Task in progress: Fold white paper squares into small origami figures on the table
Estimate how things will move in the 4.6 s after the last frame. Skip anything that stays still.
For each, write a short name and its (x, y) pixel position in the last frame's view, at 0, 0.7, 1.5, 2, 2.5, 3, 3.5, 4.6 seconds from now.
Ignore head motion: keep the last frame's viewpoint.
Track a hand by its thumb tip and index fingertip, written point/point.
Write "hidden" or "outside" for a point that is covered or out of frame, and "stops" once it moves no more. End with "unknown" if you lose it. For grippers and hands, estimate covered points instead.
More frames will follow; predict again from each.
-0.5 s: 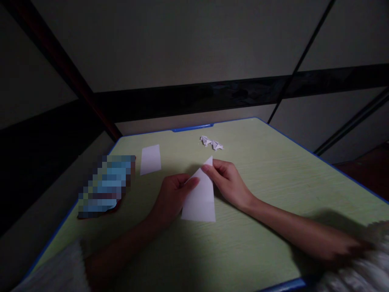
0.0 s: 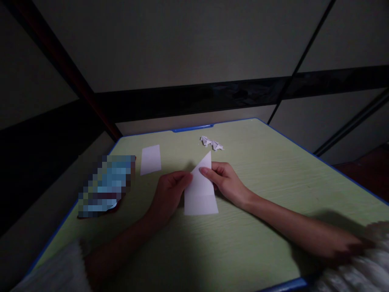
white folded paper: (201, 190) (208, 186) (205, 197) (205, 204) (204, 221) (207, 211) (213, 189) (209, 206)
left hand: (195, 176)/(196, 184) (192, 174)/(196, 177) (197, 179)/(197, 182) (196, 182)/(196, 183) (192, 176)/(191, 181) (196, 178)/(195, 186) (197, 182)/(197, 190) (203, 188)/(193, 200)
right hand: (200, 169)/(202, 181) (206, 164)/(207, 175) (197, 174)/(200, 187) (193, 182)/(201, 194) (190, 193)/(208, 202) (197, 176)/(206, 192) (211, 158)/(216, 173) (209, 162)/(210, 167)

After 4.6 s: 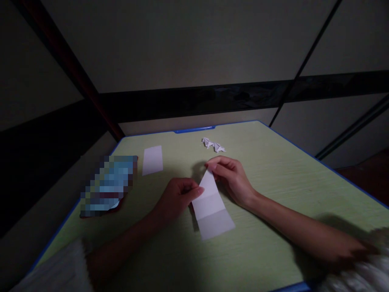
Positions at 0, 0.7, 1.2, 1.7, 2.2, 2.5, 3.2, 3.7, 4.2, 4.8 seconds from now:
white folded paper: (210, 208) (205, 191) (204, 193) (191, 170) (202, 199) (201, 197) (197, 190) (198, 186) (197, 188) (198, 192)
left hand: (204, 190)/(194, 202) (198, 180)/(190, 193) (193, 172)/(189, 192) (186, 171)/(180, 190) (197, 178)/(196, 187) (198, 180)/(191, 191) (192, 174)/(186, 187) (188, 171)/(186, 185) (187, 170)/(185, 175) (182, 168)/(185, 173)
right hand: (211, 164)/(211, 169) (202, 173)/(208, 181) (201, 173)/(214, 182) (199, 178)/(207, 179) (200, 179)/(200, 174) (204, 169)/(204, 166) (198, 179)/(203, 176) (200, 179)/(192, 172) (201, 177)/(190, 172) (206, 181)/(191, 177)

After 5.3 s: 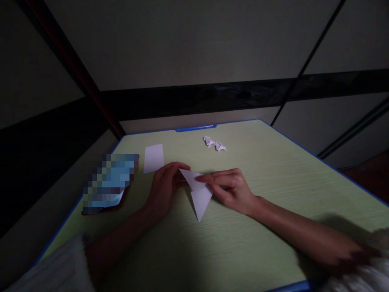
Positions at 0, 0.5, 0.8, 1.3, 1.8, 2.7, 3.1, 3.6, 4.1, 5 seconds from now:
white folded paper: (199, 191) (197, 193) (190, 196) (190, 200) (194, 192) (203, 194) (203, 193) (202, 191) (203, 188) (203, 187)
left hand: (180, 163)/(187, 169) (188, 167)/(191, 172) (186, 167)/(187, 177) (188, 171)/(188, 183) (198, 178)/(193, 185) (205, 191)/(202, 200) (205, 189)/(204, 199) (205, 186)/(203, 197) (202, 184)/(202, 195) (201, 182)/(201, 194)
right hand: (210, 183)/(193, 182) (209, 187)/(192, 183) (201, 199)/(190, 186) (192, 190)/(209, 200) (197, 179)/(208, 192) (204, 189)/(205, 182) (201, 184)/(207, 183) (201, 182)/(208, 178) (206, 172)/(211, 161) (206, 167)/(207, 168)

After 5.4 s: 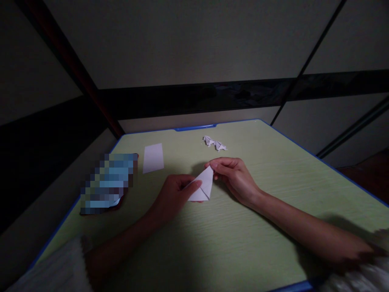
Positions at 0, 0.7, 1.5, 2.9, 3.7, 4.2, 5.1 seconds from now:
white folded paper: (204, 187) (203, 186) (204, 186) (197, 184) (193, 177) (206, 198) (205, 184)
left hand: (202, 182)/(203, 192) (201, 181)/(199, 194) (202, 182)/(201, 194) (198, 179)/(195, 189) (193, 174)/(194, 183) (197, 178)/(198, 180) (185, 166)/(192, 175)
right hand: (210, 165)/(206, 168) (203, 173)/(207, 177) (220, 156)/(219, 159) (200, 175)/(209, 186) (201, 174)/(210, 188) (203, 177)/(213, 186) (208, 165)/(212, 174)

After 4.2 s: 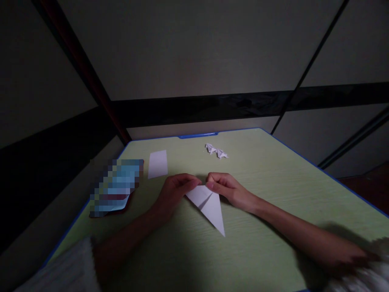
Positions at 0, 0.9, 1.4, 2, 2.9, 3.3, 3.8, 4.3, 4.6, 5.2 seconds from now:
white folded paper: (208, 204) (207, 190) (204, 204) (200, 202) (206, 192) (210, 188) (213, 190) (211, 195) stops
left hand: (200, 184)/(201, 186) (189, 172)/(195, 181) (200, 182)/(196, 193) (197, 179)/(192, 192) (195, 183)/(193, 179) (201, 199)/(207, 186) (202, 189)/(206, 193) (202, 187)/(199, 187) stops
right hand: (206, 183)/(215, 192) (210, 172)/(214, 181) (205, 188)/(210, 195) (200, 195)/(207, 191) (205, 181)/(208, 175) (208, 178)/(213, 168) (206, 182)/(211, 174) (205, 184)/(208, 179) (205, 185)/(206, 181) (204, 186)/(206, 182)

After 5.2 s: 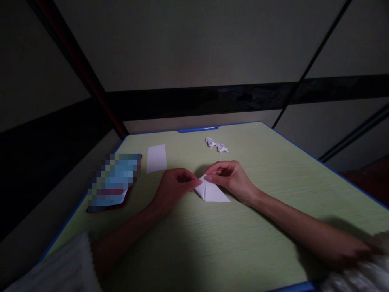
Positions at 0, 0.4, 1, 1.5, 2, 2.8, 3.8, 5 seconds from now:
white folded paper: (210, 191) (209, 192) (212, 187) (213, 188) (212, 186) (209, 200) (212, 187) (197, 172)
left hand: (201, 181)/(197, 183) (201, 182)/(197, 184) (204, 180)/(203, 182) (204, 178)/(203, 185) (206, 179)/(204, 190) (203, 180)/(198, 194) (203, 182)/(199, 192) (198, 173)/(199, 175)
right hand: (204, 181)/(206, 176) (203, 182)/(205, 175) (209, 173)/(216, 169) (211, 172)/(219, 167) (213, 168)/(222, 165) (202, 183)/(210, 191) (214, 166)/(218, 177) (201, 186)/(201, 186)

